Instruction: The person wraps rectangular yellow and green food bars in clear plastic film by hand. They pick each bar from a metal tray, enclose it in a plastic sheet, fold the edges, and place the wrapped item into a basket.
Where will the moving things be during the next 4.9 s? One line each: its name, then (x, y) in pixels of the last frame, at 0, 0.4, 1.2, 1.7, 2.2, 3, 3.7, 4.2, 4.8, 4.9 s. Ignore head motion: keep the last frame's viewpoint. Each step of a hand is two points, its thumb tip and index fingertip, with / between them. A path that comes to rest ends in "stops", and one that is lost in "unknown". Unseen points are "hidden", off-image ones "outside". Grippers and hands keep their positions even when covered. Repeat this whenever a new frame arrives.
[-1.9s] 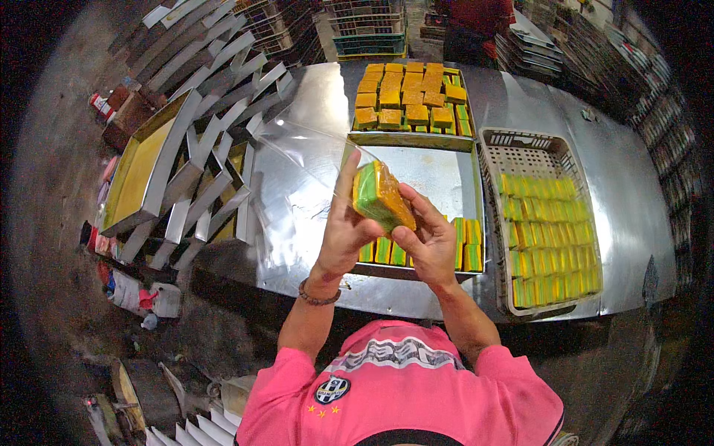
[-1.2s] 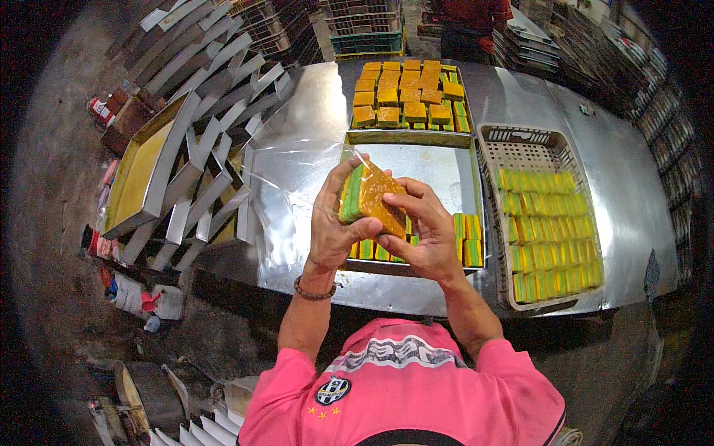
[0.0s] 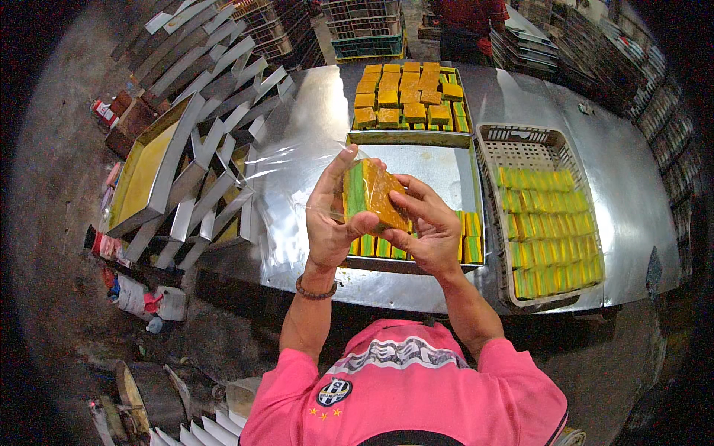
yellow and green cake bar: (375, 195) (373, 198) (365, 216) (346, 207) (336, 215) (364, 210) (355, 207) (355, 199) (346, 203) (347, 203)
clear plastic wrapper: (326, 182) (328, 186) (318, 217) (324, 205) (312, 203) (343, 207) (334, 196) (335, 182) (335, 195) (331, 199)
left hand: (376, 220)/(352, 148) (382, 226)/(349, 150) (371, 251)/(333, 167) (331, 232)/(327, 163) (310, 217)/(329, 169) (371, 239)/(337, 163) (387, 242)/(350, 175) (371, 230)/(341, 176) (348, 220)/(325, 162) (356, 225)/(330, 167)
right hand: (382, 236)/(390, 194) (379, 239)/(399, 181) (409, 180)/(375, 154) (390, 187)/(368, 154) (360, 225)/(357, 194) (400, 187)/(374, 166) (405, 184)/(378, 161) (386, 173)/(353, 167) (384, 175)/(353, 164) (388, 178)/(358, 164)

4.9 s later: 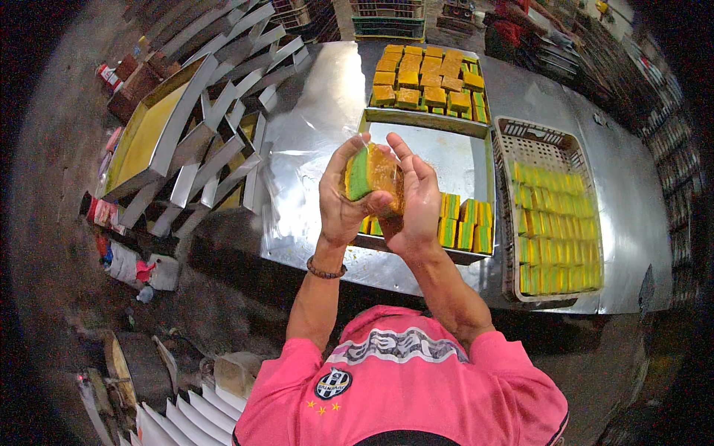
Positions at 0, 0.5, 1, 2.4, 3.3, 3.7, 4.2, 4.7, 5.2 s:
yellow and green cake bar: (374, 177) (380, 178) (332, 201) (318, 255) (322, 285) (291, 315) (300, 291) (342, 251) (394, 247)
clear plastic wrapper: (357, 171) (375, 167) (328, 199) (315, 253) (319, 280) (279, 304) (289, 283) (341, 238) (399, 244)
small white paper label: hidden hidden hidden hidden hidden hidden (317, 180) (335, 210) (368, 240)
left hand: (387, 200)/(358, 137) (390, 215)/(366, 141) (278, 199)/(319, 175) (300, 277)/(276, 241) (286, 309)/(268, 261) (252, 297)/(264, 287) (268, 282)/(270, 260) (298, 246)/(324, 210) (372, 253)/(370, 224)
right hand: (420, 156)/(387, 138) (434, 155)/(404, 134) (337, 230)/(344, 168) (278, 243)/(290, 260) (290, 296)/(300, 286) (340, 171)/(338, 167) (318, 181)/(320, 179) (342, 212)/(346, 208) (369, 245)/(376, 237)

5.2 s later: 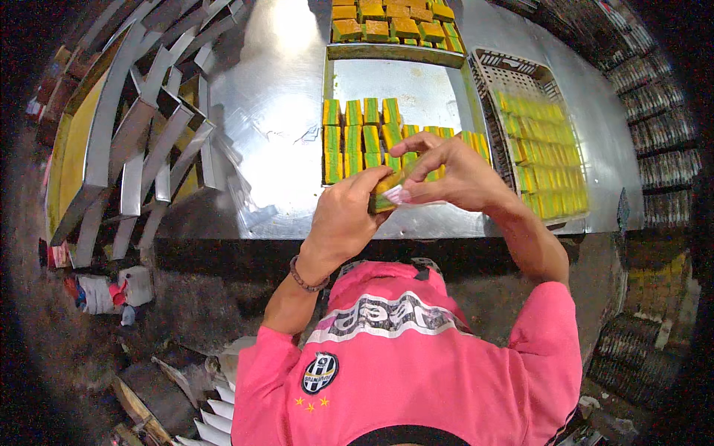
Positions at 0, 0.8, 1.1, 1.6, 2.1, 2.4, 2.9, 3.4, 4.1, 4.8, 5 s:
yellow and green cake bar: (390, 192) (541, 181) (552, 184) (556, 181) (562, 107) (562, 115) stops
clear plastic wrapper: (396, 187) (546, 179) (554, 181) (556, 175) (562, 106) (562, 113) stops
small white paper label: (396, 195) (521, 178) (521, 182) hidden hidden hidden hidden hidden hidden hidden hidden
left hand: (393, 208)/(386, 174) (520, 194)/(518, 163) (529, 202)/(527, 171) (536, 188)/(532, 146) (453, 187)/(428, 165) (433, 190)/(407, 176) (379, 224)/(358, 209) (244, 152)/(236, 147) (243, 143)/(240, 142) (235, 165)/(232, 168) (238, 160)/(237, 162)
right hand: (403, 201)/(402, 189) (530, 181)/(519, 173) (550, 185)/(540, 178) (546, 173)/(542, 171) (562, 104)/(564, 106) (552, 92)/(560, 100) (534, 111)/(536, 118) (524, 149)/(526, 158) (507, 256)/(506, 257) (477, 225)/(476, 221) (480, 237)/(480, 233)

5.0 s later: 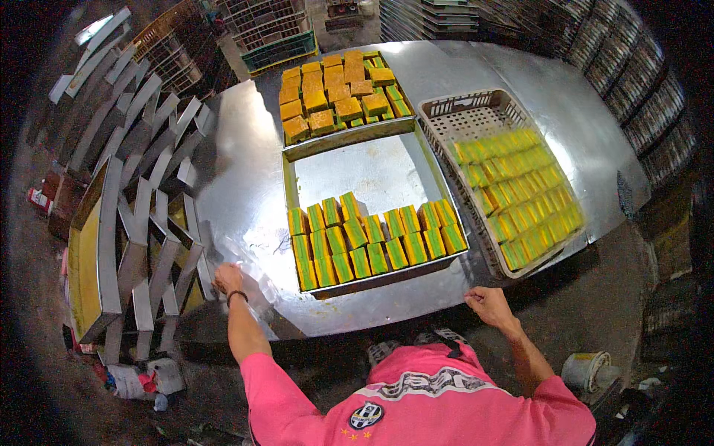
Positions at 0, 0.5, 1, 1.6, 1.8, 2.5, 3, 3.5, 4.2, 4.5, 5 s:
clear plastic wrapper: (232, 259) (250, 260) (271, 301) (291, 294) (292, 290) (353, 314) (371, 326) (367, 331) (354, 323) (355, 313) (325, 311)
left hand: (234, 265)/(234, 267) (238, 252)/(235, 251) (255, 305)/(259, 302) (239, 284)/(257, 265) (259, 275)/(266, 269) (317, 332)/(302, 302) (360, 318)/(357, 314) (363, 323)/(356, 312) (339, 312)/(344, 307) (343, 313)/(346, 303) (286, 335)/(264, 323)
right hand: (467, 300)/(467, 295) (314, 285)/(314, 266) (281, 289)/(284, 287) (312, 274)/(311, 274) (321, 289)/(319, 285) (364, 288)/(362, 286) (371, 313)/(370, 308) (368, 321)/(370, 316) (358, 325)/(351, 315) (356, 322)/(352, 317) (335, 332)/(314, 313)

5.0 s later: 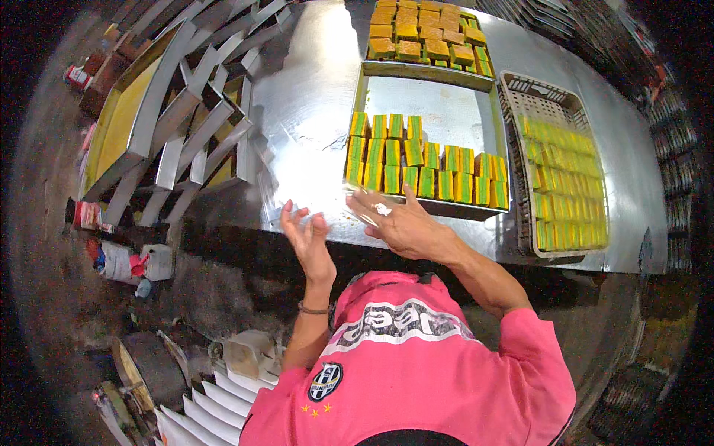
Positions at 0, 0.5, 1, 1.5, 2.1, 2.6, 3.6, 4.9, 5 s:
yellow and green cake bar: (414, 127) (414, 127) (420, 129) (422, 169) (427, 156) (394, 186) (397, 181) (368, 163) (368, 162)
clear plastic wrapper: (366, 209) (321, 214) (273, 239) (299, 213) (313, 171) (319, 148) (313, 144) (293, 139) (290, 138)
left hand: (320, 217)/(299, 202) (296, 202)/(305, 201) (243, 239)/(251, 239) (273, 204)/(279, 206) (272, 164)/(283, 165) (267, 138)/(283, 135) (347, 175)/(301, 116) (326, 189)/(329, 188) (324, 186)/(326, 185)
right hand: (368, 233)/(354, 208) (355, 229)/(341, 206) (410, 134)/(421, 138) (435, 157)/(428, 139) (423, 183)/(425, 130) (394, 224)/(394, 151) (402, 209)/(395, 136) (356, 195)/(373, 127) (355, 193)/(376, 126)

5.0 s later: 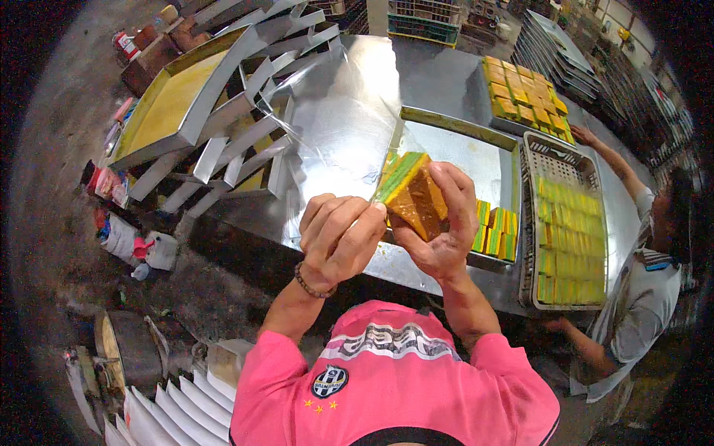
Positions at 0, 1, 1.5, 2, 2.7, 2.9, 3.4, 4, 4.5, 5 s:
yellow and green cake bar: (412, 194) (409, 158) (401, 174) (402, 172) (385, 173) (355, 177) (346, 199) (360, 276) (303, 248) (271, 283)
clear plastic wrapper: (351, 159) (350, 121) (347, 142) (356, 151) (358, 166) (318, 165) (344, 199) (359, 270) (300, 246) (266, 277)
left hand: (371, 207)/(378, 206) (389, 205)/(373, 188) (411, 211)/(379, 130) (418, 211)/(384, 144) (398, 207)/(366, 148) (347, 172)/(342, 142) (355, 204)/(371, 200) (350, 265)/(341, 271) (324, 261)/(308, 232) (283, 288)/(274, 273)
right hand: (394, 219)/(427, 165) (392, 182)/(418, 136) (421, 215)/(428, 117) (448, 179)/(419, 119) (442, 158)/(404, 123) (397, 162)/(376, 128) (362, 214)/(358, 195) (367, 265)/(379, 269) (319, 216)/(324, 224) (379, 156)/(385, 154)

